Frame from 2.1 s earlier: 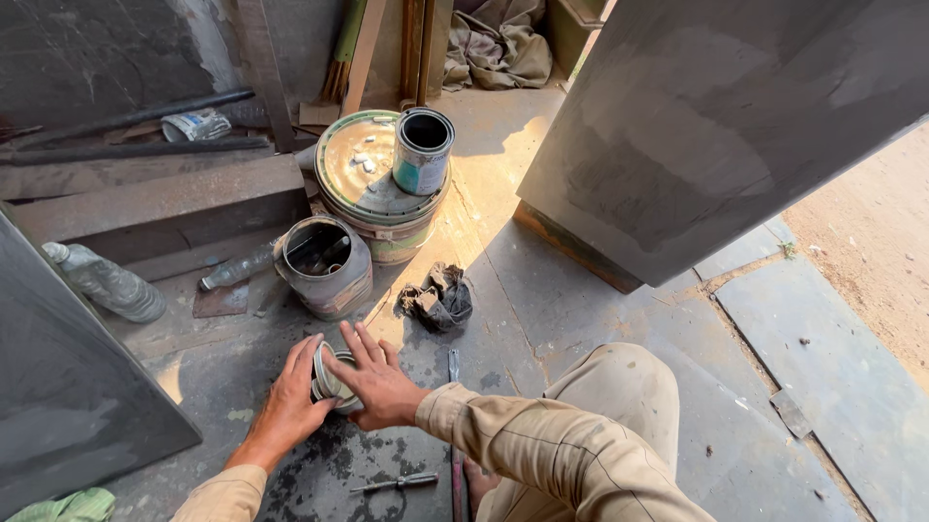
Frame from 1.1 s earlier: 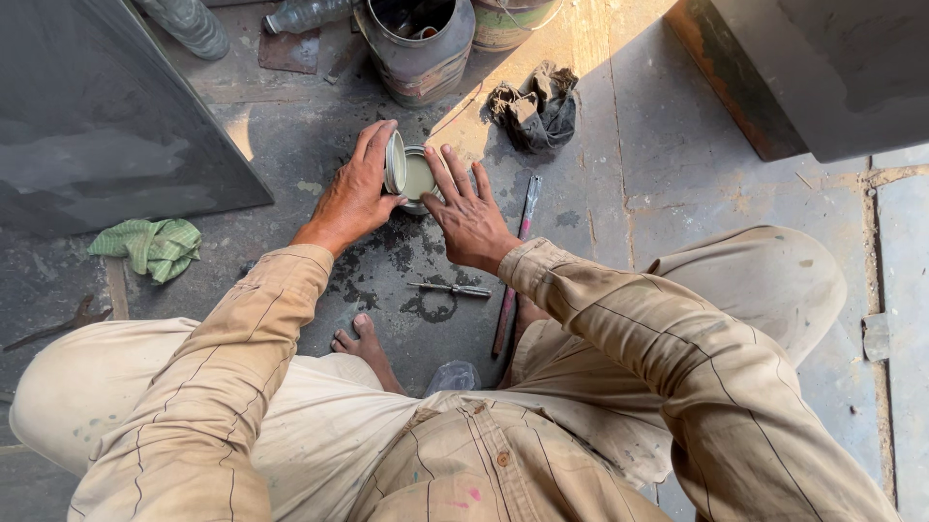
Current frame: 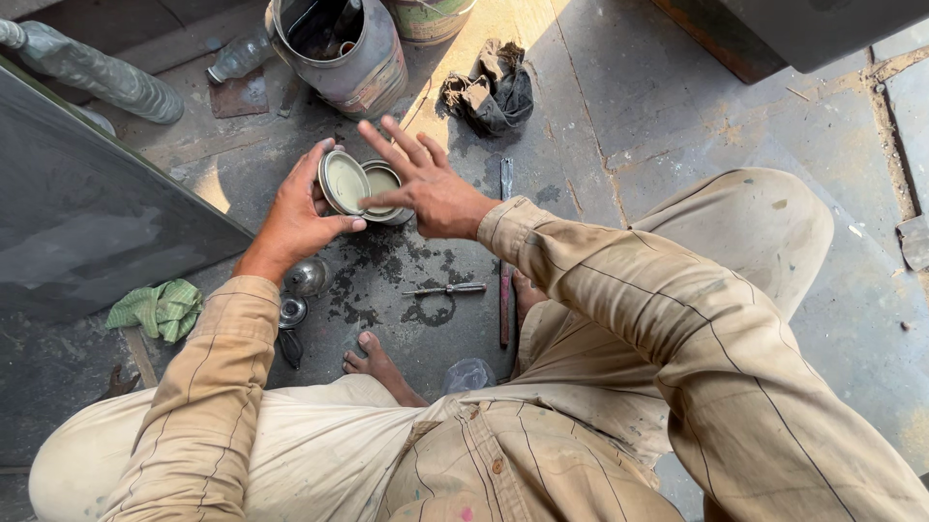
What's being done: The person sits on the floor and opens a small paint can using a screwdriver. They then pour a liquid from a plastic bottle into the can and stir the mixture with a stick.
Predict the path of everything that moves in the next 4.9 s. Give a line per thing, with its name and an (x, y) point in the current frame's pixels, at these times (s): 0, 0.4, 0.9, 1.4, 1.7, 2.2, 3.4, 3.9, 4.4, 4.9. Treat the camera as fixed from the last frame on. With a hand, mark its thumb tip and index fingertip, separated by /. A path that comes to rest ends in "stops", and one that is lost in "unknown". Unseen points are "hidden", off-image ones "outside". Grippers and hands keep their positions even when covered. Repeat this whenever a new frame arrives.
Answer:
round metal paint can lid: (344, 184) (354, 181) (356, 179) (343, 173) (343, 173) (360, 181) (368, 188) (356, 179) (345, 175) (346, 168)
left hand: (362, 224)/(334, 138) (373, 225)/(342, 136) (379, 222)/(344, 136) (367, 214)/(327, 129) (367, 216)/(329, 132) (380, 218)/(353, 138) (385, 231)/(356, 145) (380, 219)/(333, 136) (356, 205)/(335, 142) (371, 211)/(340, 128)
right hand: (428, 216)/(359, 200) (436, 236)/(389, 199) (407, 230)/(357, 168) (426, 212)/(390, 187) (434, 243)/(396, 213) (390, 229)/(357, 172) (404, 205)/(379, 153) (433, 231)/(396, 193) (412, 203)/(374, 156) (374, 223)/(369, 195)

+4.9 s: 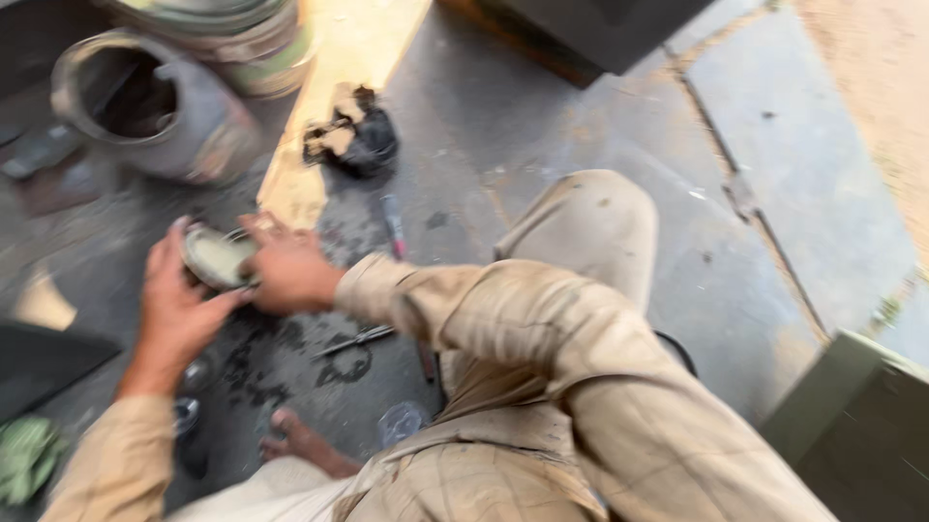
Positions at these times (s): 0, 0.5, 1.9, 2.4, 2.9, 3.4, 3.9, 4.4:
round metal paint can lid: (211, 257) (152, 272) (128, 297) (173, 288) (128, 293) (136, 298) (161, 292) (152, 305)
left hand: (252, 293)/(194, 218) (215, 293)/(136, 233) (104, 284)/(174, 239) (192, 284)/(190, 233) (90, 261)/(179, 240) (102, 260)/(186, 243) (126, 263)/(196, 248) (115, 324)/(183, 276)
right hand: (261, 303)/(248, 276) (315, 300)/(259, 279) (292, 323)/(289, 294) (223, 324)/(209, 268) (294, 332)/(278, 272) (282, 331)/(285, 291) (257, 312)/(217, 286) (287, 362)/(281, 314)

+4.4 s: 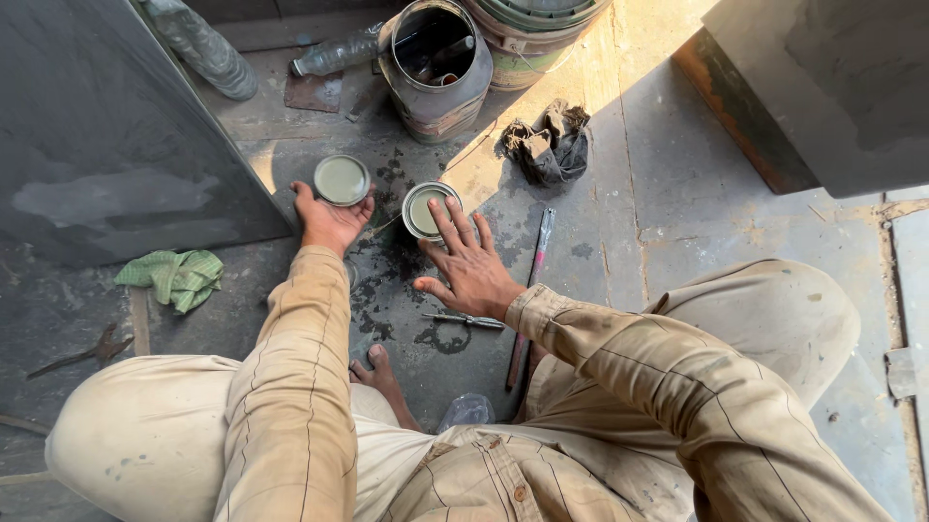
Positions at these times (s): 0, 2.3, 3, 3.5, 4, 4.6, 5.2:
tall plastic bottle with white cap: (200, 48) (327, 59) (552, 194) (528, 210) (507, 230) stops
left hand: (290, 180)/(354, 171) outside (545, 162)/(564, 145) (532, 176)/(487, 163) (411, 156)/(403, 162) (419, 172)/(412, 177) (423, 173)/(414, 178)
right hand: (420, 284)/(425, 243) (423, 223)/(438, 129) (501, 214)/(552, 95) (500, 237)/(532, 152) (511, 255)/(512, 179) (519, 248)/(512, 176) (520, 249)/(510, 179)

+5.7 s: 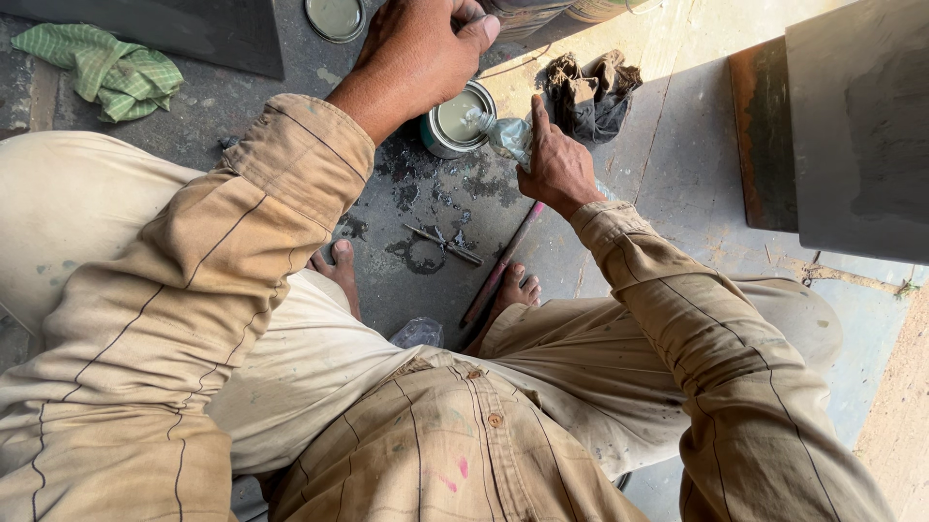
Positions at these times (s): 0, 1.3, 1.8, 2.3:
tall plastic bottle with white cap: (517, 141) (545, 80) (545, 52) (548, 46)
left hand: (493, 26)/(475, 33) (553, 39)/outside (527, 31)/(511, 8) unknown
right hand: (523, 171)/(545, 93) (503, 98)/(592, 7) (510, 76)/(568, 3) (512, 81)/outside

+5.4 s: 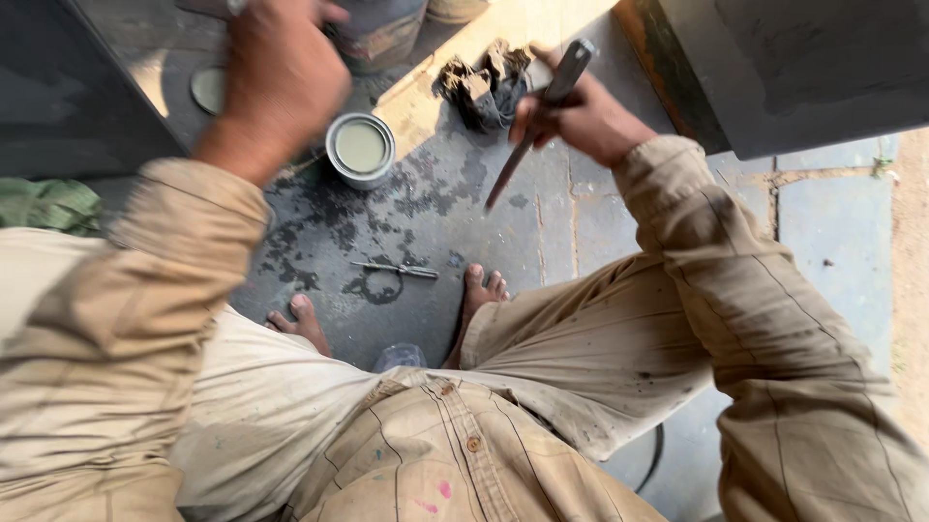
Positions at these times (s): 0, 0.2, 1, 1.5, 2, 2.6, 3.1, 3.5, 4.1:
metal stirring stick with pink mark: (537, 123) (519, 169) (550, 188) (492, 151) (526, 171) (583, 151) (634, 105) (368, 77) (364, 108)
left hand: (325, 40)/(365, 2) (428, 99)/(475, 76) (527, 131)/(523, 120) (465, 78)/(457, 73) (468, 80)/(474, 123) (551, 187)/(552, 163) (472, 284)/(460, 272) (443, 323)/(427, 301) (436, 331)/(432, 301)
right hand: (529, 107)/(534, 48) (498, 168)/(475, 114) (507, 216)/(480, 179) (486, 229)/(472, 112) (523, 240)/(521, 145) (563, 87)/outside outside/(710, 8) (482, 1)/(473, 1) (381, 121)/(359, 67)

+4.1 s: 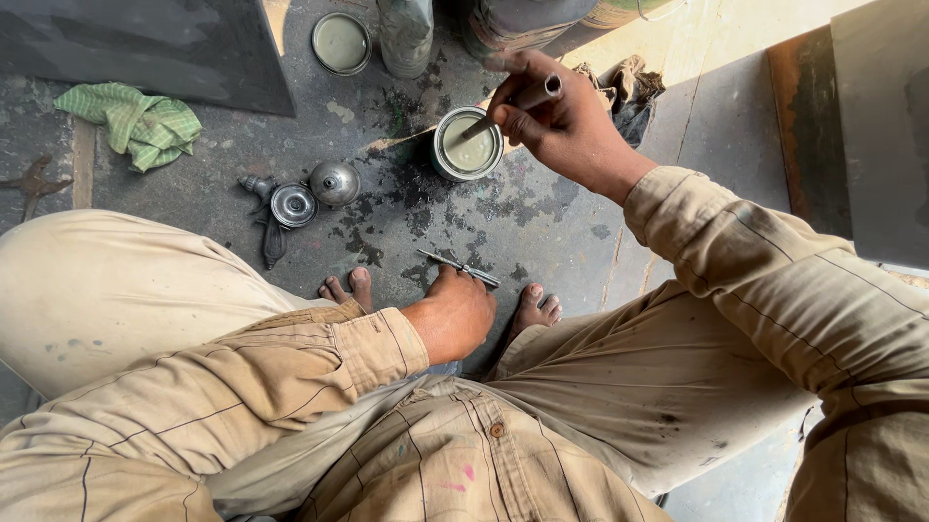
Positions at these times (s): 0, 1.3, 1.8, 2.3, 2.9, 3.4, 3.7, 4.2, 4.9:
metal stirring stick with pink mark: (504, 112) (516, 118) (508, 121) (510, 116) (513, 120) (504, 119) (501, 116) (505, 114) (525, 102)
left hand: (470, 332)/(473, 301) (487, 346)/(473, 330) (491, 346)/(476, 330) (475, 339)/(472, 333) (463, 334)/(462, 330) (464, 333)/(461, 315) (463, 337)/(460, 317) (463, 328)/(459, 315) (457, 267)/(443, 261)
right hand: (493, 117)/(487, 55) (509, 100)/(504, 111) (494, 110)/(490, 120) (500, 106)/(503, 114) (505, 103)/(500, 111) (492, 111)/(490, 113) (496, 105)/(490, 107) (503, 89)/(503, 85) (528, 65)/(509, 95)

